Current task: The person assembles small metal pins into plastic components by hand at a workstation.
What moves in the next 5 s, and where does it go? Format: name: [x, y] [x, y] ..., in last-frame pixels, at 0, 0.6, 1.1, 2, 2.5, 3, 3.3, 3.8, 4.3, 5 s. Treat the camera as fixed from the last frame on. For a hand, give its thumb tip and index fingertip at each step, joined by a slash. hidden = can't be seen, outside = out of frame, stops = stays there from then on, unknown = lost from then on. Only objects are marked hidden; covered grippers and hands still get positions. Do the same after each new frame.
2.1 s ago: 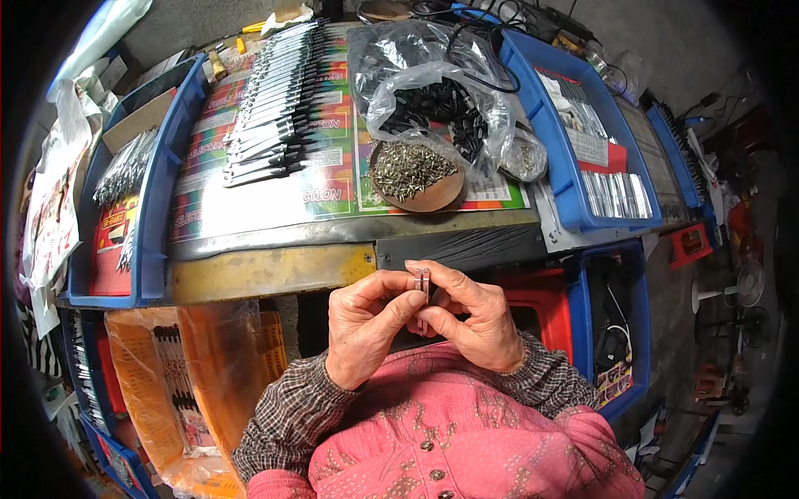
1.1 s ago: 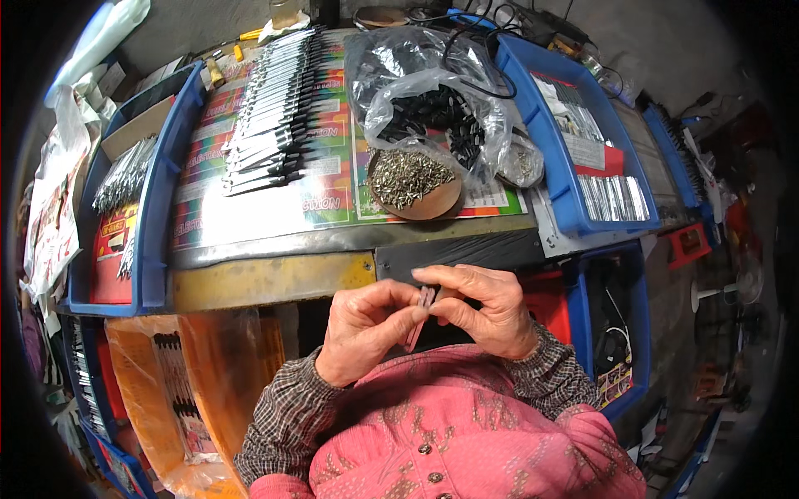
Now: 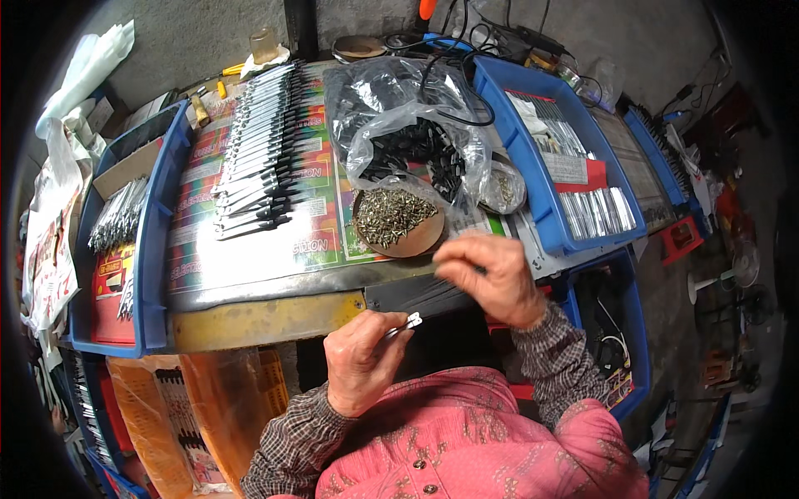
pair of silver metal compass legs: [399, 327] [384, 324] [383, 321] [394, 332] [402, 350] [400, 358] [411, 363] hidden hidden hidden
black plastic compass head: hidden hidden [442, 181] [442, 285] [432, 325] [424, 344] [427, 351] [428, 361] [426, 366] [431, 379]
left hand: [402, 331]/[402, 321] [383, 329]/[382, 318] [384, 326]/[382, 316] [396, 336]/[395, 324] [408, 353]/[407, 340] [403, 362]/[404, 350] [411, 367]/[413, 355] [414, 376]/[415, 362] [415, 379]/[415, 368] [421, 388]/[419, 378]
right hand: [439, 270]/[442, 257] [440, 176]/[442, 177] [446, 178]/[445, 164] [443, 292]/[437, 272] [438, 326]/[431, 308] [430, 341]/[419, 328] [431, 352]/[420, 342] [429, 368]/[423, 351] [425, 374]/[422, 359] [431, 381]/[428, 373]

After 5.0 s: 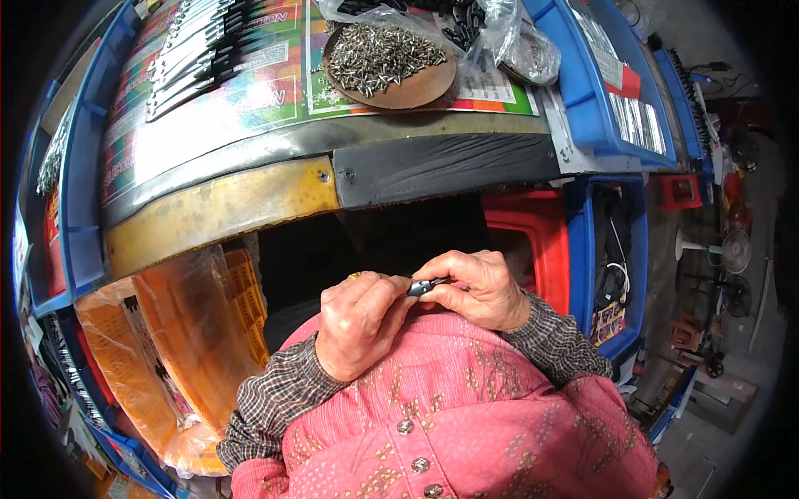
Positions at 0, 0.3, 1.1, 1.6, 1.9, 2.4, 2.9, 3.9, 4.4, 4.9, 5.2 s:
black plastic compass head: [422, 287] [422, 288] [421, 275] [410, 235] [375, 219] [376, 219] [378, 220] [385, 228] [391, 242] [398, 257] [400, 257]
left hand: [408, 297]/[407, 285] [407, 300]/[406, 286] [403, 285]/[402, 272] [390, 246]/[386, 234] [357, 232]/[350, 220] [358, 232]/[352, 220] [360, 233]/[356, 220] [366, 244]/[360, 230] [374, 254]/[374, 240] [390, 269]/[391, 253] [385, 267]/[385, 250]
right hand: [422, 290]/[419, 279] [421, 292]/[416, 281] [421, 279]/[417, 264] [437, 199]/[442, 168] [437, 113]/[439, 75] [446, 82]/[433, 53] [437, 122]/[431, 85] [440, 117]/[444, 104] [410, 233]/[419, 217] [405, 250]/[410, 237] [412, 252]/[419, 240]

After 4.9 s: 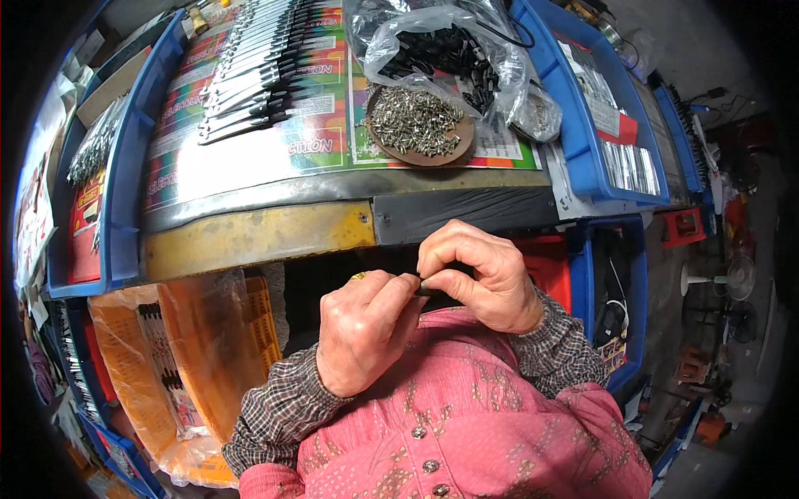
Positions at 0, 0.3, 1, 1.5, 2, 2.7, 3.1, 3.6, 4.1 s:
black plastic compass head: [421, 288] [423, 288] [420, 291] [420, 286] [424, 294] [428, 291] [422, 262] [402, 251] [404, 252]
left hand: [412, 299]/[415, 285] [408, 298]/[410, 282] [406, 299]/[411, 283] [406, 297]/[410, 279] [410, 303]/[415, 288] [416, 297]/[421, 283] [402, 275]/[407, 259] [382, 263]/[380, 249] [383, 265]/[382, 251]
right hand: [427, 282]/[432, 271] [433, 284]/[439, 274] [429, 292]/[430, 279] [432, 290]/[431, 266] [432, 299]/[437, 285] [430, 281]/[418, 288] [463, 215]/[472, 191] [457, 182]/[452, 147] [461, 169]/[459, 153]

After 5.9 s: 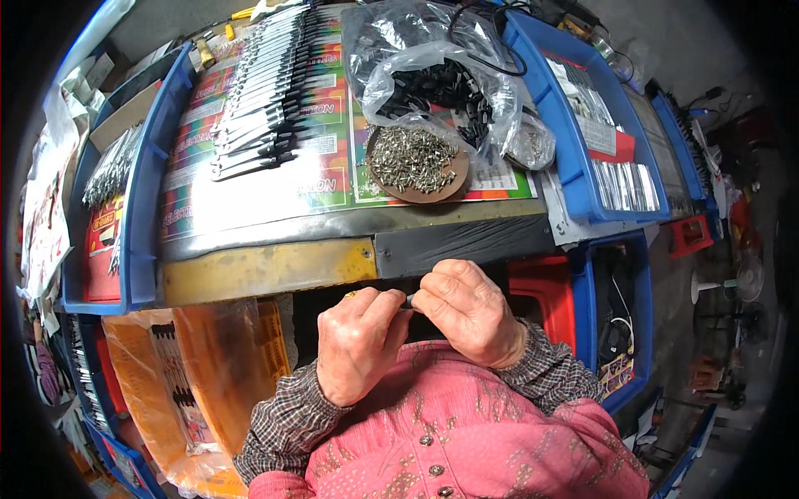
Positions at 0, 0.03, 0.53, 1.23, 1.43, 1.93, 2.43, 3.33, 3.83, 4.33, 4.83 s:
pair of silver metal compass legs: hidden hidden hidden [396, 311] [395, 315] [334, 239] [279, 162] hidden hidden hidden hidden
black plastic compass head: [407, 302] [407, 301] [404, 303] [418, 301] [416, 305] [410, 295] [303, 156] hidden hidden hidden hidden
left hand: [403, 317]/[400, 300] [402, 317]/[400, 300] [400, 312]/[398, 298] [403, 313]/[401, 299] [403, 317]/[403, 302] [402, 305]/[403, 291] [297, 169]/[291, 148] [281, 28]/[287, 20] [286, 25]/[292, 15] [281, 26]/[292, 14] [258, 43]/[265, 33]
right hand: [428, 313]/[422, 296] [428, 313]/[421, 296] [423, 315]/[417, 295] [423, 300]/[411, 289] [425, 299]/[407, 292] [415, 291]/[407, 286] [450, 230]/[454, 208] [441, 271]/[438, 253] [438, 278]/[437, 257] [438, 270]/[437, 252] [438, 255]/[438, 237]

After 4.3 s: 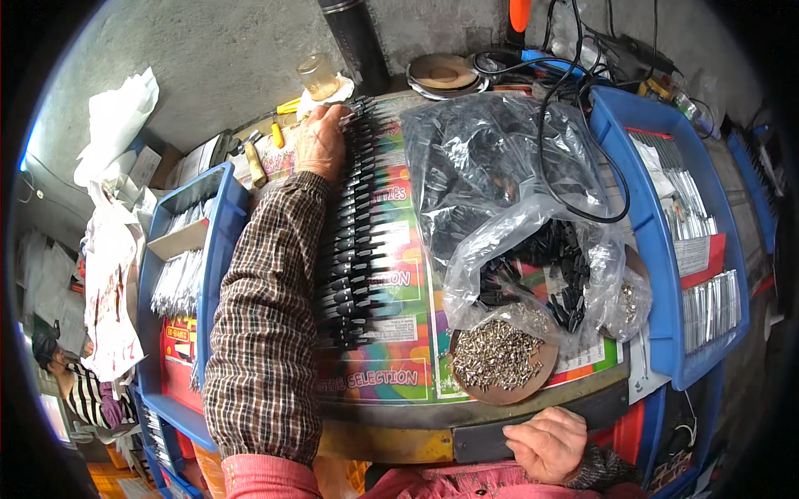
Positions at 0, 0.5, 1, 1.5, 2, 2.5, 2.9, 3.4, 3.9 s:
left hand: [337, 127]/[346, 111] [311, 163]/[317, 150] [208, 293]/[207, 291] [204, 322]/[204, 319] [215, 306]/[213, 305] [200, 297]/[195, 302] [199, 290]/[193, 295] [198, 293]/[187, 304] [189, 286]/[193, 293]
right hand: [508, 440]/[509, 429] [511, 425]/[513, 414] [526, 404]/[526, 401] [530, 388]/[530, 384] [533, 386]/[532, 383] [529, 414]/[537, 412] [636, 394]/[644, 391] [714, 298]/[715, 292] [704, 285]/[702, 270]

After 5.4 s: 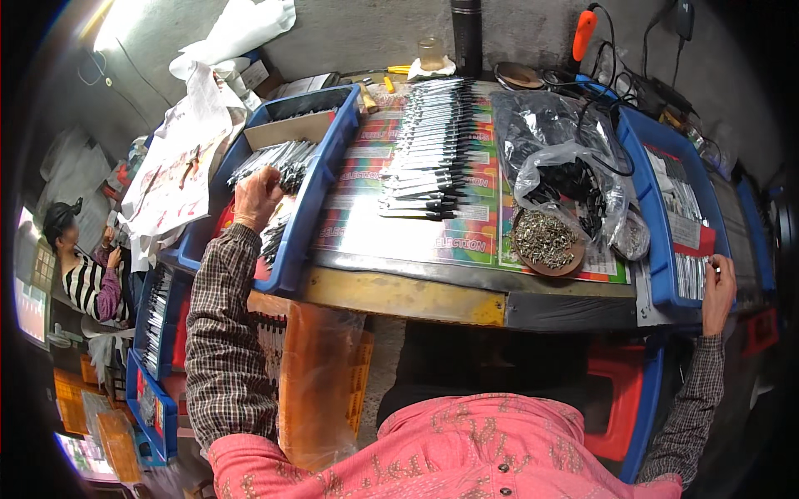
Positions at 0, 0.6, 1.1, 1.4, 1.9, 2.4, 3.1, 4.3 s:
silver compass leg with clamp: hidden [390, 236] [525, 318] [542, 339] [538, 351] [536, 350] [536, 344] [545, 333]
slim silver compass leg: [713, 266] [636, 314] [556, 347] [546, 354] [542, 355] [541, 354] [539, 350] [548, 333]
left hand: [276, 187]/[275, 177] [383, 239]/[389, 236] [519, 327]/[520, 323] [536, 346]/[540, 339] [536, 348]/[542, 341] [535, 347]/[540, 342] [535, 344]/[536, 339] [542, 346]/[543, 332]
right hand: [711, 266]/[712, 259] [628, 313]/[638, 310] [546, 353]/[551, 321] [536, 361]/[542, 324] [532, 361]/[539, 324] [531, 361]/[537, 320] [528, 359]/[534, 316] [548, 334]/[552, 327]

